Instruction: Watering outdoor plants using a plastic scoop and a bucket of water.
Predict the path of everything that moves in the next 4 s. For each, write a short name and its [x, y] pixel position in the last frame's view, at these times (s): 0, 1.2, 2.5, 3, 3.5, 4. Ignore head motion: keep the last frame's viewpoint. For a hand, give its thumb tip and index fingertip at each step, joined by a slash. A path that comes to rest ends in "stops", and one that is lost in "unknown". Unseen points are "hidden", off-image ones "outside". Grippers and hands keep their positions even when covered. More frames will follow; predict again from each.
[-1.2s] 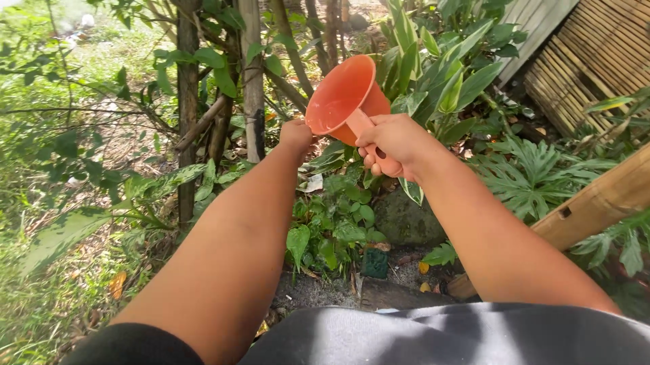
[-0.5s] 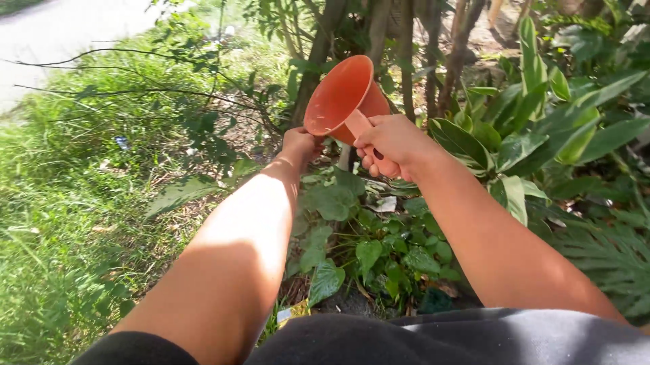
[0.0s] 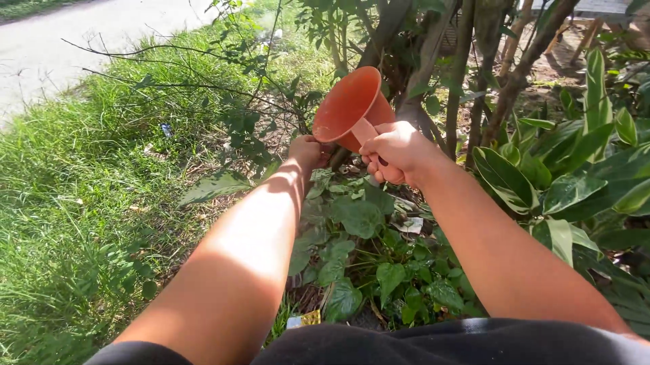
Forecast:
orange plastic scoop: [355, 111] [347, 74] [300, 68] [287, 65] [309, 64] [329, 77]
left hand: [325, 143]/[329, 141] [332, 117]/[335, 118] [284, 108]/[289, 110] [258, 103]/[263, 100] [294, 104]/[296, 104] [318, 124]/[321, 123]
right hand: [363, 149]/[359, 142] [356, 106]/[356, 106] [308, 93]/[307, 95] [292, 83]/[294, 84] [319, 87]/[317, 88] [339, 106]/[335, 102]

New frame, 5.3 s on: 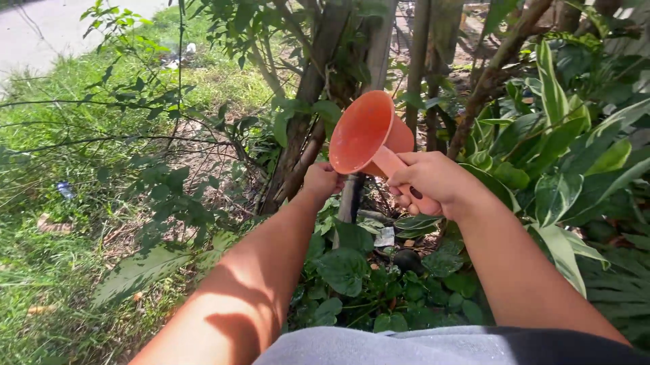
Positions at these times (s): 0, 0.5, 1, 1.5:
orange plastic scoop: [372, 138] [390, 142] [394, 145] [444, 154]
left hand: [341, 171]/[343, 176] [356, 174]/[356, 180] [353, 168]/[354, 172] [380, 176]/[383, 178]
right hand: [392, 180]/[384, 177] [410, 185]/[399, 178] [419, 183]/[409, 178] [463, 202]/[449, 193]

